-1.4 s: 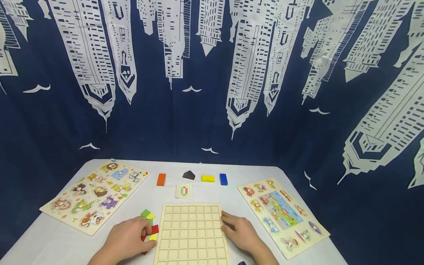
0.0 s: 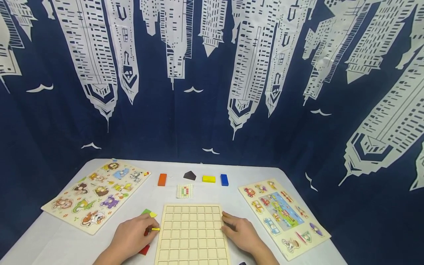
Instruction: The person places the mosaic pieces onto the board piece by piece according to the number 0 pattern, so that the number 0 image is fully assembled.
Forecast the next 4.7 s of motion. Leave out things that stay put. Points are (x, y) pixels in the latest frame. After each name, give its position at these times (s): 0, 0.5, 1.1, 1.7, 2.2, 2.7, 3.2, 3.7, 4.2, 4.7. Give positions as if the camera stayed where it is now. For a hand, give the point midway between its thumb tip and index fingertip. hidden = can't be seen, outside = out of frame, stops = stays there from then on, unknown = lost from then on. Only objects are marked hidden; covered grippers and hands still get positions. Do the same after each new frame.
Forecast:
yellow quarter-circle tile: (156, 230) (157, 225) (158, 220) (171, 217) (184, 217) stops
left hand: (163, 233) (165, 221) (164, 216) (178, 211) (191, 211) (193, 214) (180, 208) (145, 211) (146, 224) (148, 223)

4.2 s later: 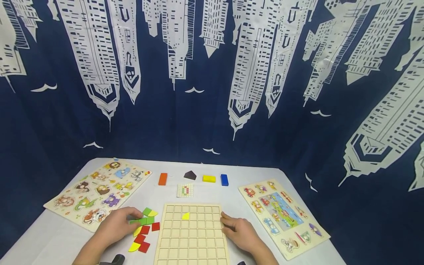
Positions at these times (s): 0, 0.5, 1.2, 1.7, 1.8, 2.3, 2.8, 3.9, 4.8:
green square tile: (143, 222) (143, 221) (143, 219) (165, 220) (170, 221) (186, 224) stops
left hand: (147, 222) (149, 222) (149, 221) (171, 222) (177, 223) (193, 225) (191, 228) (147, 208) (152, 213)

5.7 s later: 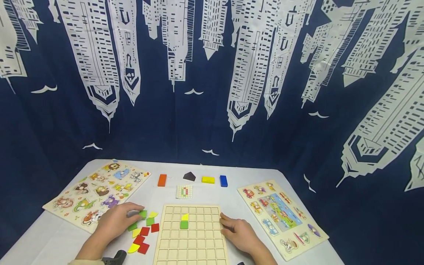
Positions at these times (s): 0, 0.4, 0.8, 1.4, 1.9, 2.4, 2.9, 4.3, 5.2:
green square tile: (143, 214) (164, 221) (184, 234) stops
green square tile: (132, 227) (132, 227) (132, 227) (132, 227) (132, 227) (132, 227) (132, 226) (132, 222) (182, 244)
left hand: (148, 214) (169, 222) (189, 237) (189, 237) (189, 235) (146, 209) (137, 226) (137, 224) (186, 247)

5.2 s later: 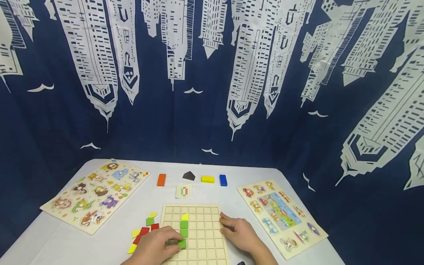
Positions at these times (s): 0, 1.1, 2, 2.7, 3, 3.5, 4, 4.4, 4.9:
yellow quarter-circle tile: (152, 214) (152, 214) (152, 214) (151, 216) (152, 217) (157, 220) (182, 255) stops
left hand: (187, 247) (171, 222) (156, 216) (159, 218) (159, 217) (162, 218) (188, 250) (192, 253) (189, 256)

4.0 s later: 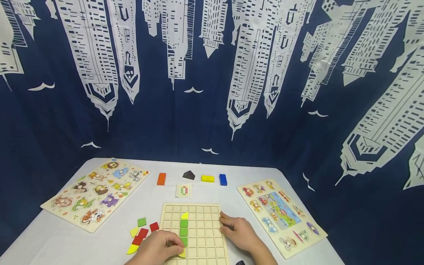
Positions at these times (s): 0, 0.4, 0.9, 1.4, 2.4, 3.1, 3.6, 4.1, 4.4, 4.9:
red square tile: (154, 227) (154, 227) (154, 227) (154, 227) (154, 227) (154, 227) (156, 224) (182, 217) (192, 218) (193, 216)
left hand: (188, 249) (191, 251) (188, 255) (188, 254) (158, 227) (159, 230) (161, 228) (187, 219) (197, 220) (198, 218)

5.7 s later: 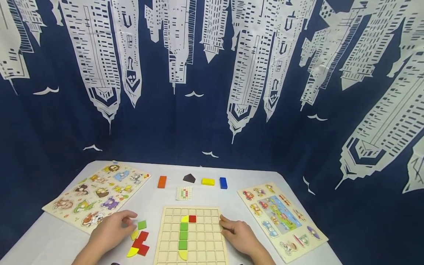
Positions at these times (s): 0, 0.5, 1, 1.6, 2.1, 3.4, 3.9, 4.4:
yellow quarter-circle tile: (134, 234) (132, 230) (132, 232) (133, 232) (133, 231) (197, 219) (201, 219) (202, 221)
left hand: (143, 220) (140, 231) (136, 232) (139, 232) (138, 232) (201, 219) (204, 219) (205, 222)

